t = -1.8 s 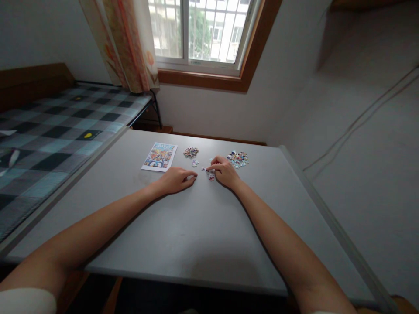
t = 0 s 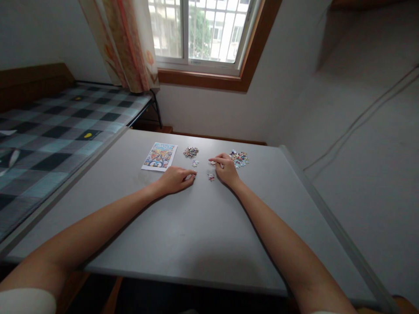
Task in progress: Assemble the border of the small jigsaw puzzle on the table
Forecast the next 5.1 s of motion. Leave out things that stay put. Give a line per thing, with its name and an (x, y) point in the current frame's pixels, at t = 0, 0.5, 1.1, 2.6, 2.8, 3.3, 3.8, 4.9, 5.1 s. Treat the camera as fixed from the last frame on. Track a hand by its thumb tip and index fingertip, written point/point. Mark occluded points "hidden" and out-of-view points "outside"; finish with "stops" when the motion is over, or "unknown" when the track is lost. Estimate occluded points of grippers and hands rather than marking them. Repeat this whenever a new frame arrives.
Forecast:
left hand: (193, 177)/(196, 176) (187, 171)/(188, 170) (187, 172)/(189, 172) (195, 175)/(197, 167) (196, 176)/(198, 169) (195, 176)/(197, 165) (196, 176)/(197, 167) (194, 178)/(198, 175) (195, 178)/(198, 177)
right hand: (217, 162)/(207, 161) (216, 163)/(207, 161) (216, 163)/(207, 162) (219, 163)/(213, 150) (220, 164)/(214, 152) (220, 164)/(212, 155) (217, 164)/(209, 162) (218, 164)/(207, 160) (215, 166)/(205, 165)

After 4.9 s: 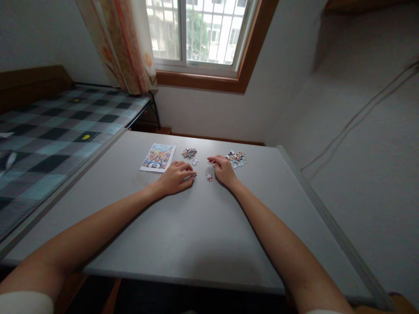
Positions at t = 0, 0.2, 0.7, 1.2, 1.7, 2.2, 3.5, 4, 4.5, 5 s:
left hand: (193, 179)/(197, 176) (194, 179)/(196, 178) (193, 179)/(196, 177) (193, 179)/(197, 177) (194, 179)/(197, 177) (193, 178)/(197, 176) (187, 168)/(190, 160) (190, 170)/(189, 158) (190, 170)/(189, 157) (189, 169)/(187, 155)
right hand: (217, 165)/(206, 161) (214, 167)/(204, 166) (213, 169)/(204, 169) stops

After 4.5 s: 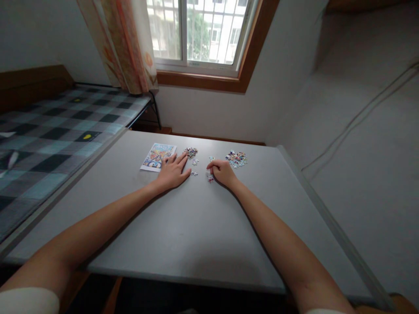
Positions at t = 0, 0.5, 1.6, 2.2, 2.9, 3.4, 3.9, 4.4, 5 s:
left hand: (191, 169)/(189, 157) (189, 169)/(188, 155) (189, 168)/(186, 151) (196, 179)/(204, 163) (195, 180)/(204, 167) (195, 180)/(203, 169) (191, 173)/(189, 172) stops
right hand: (214, 168)/(206, 171) (215, 169)/(207, 171) (214, 168)/(206, 170) (205, 165)/(204, 163) (205, 166)/(203, 167) (204, 167)/(202, 165) (209, 167)/(204, 168) (209, 168)/(203, 172) (208, 168)/(203, 172)

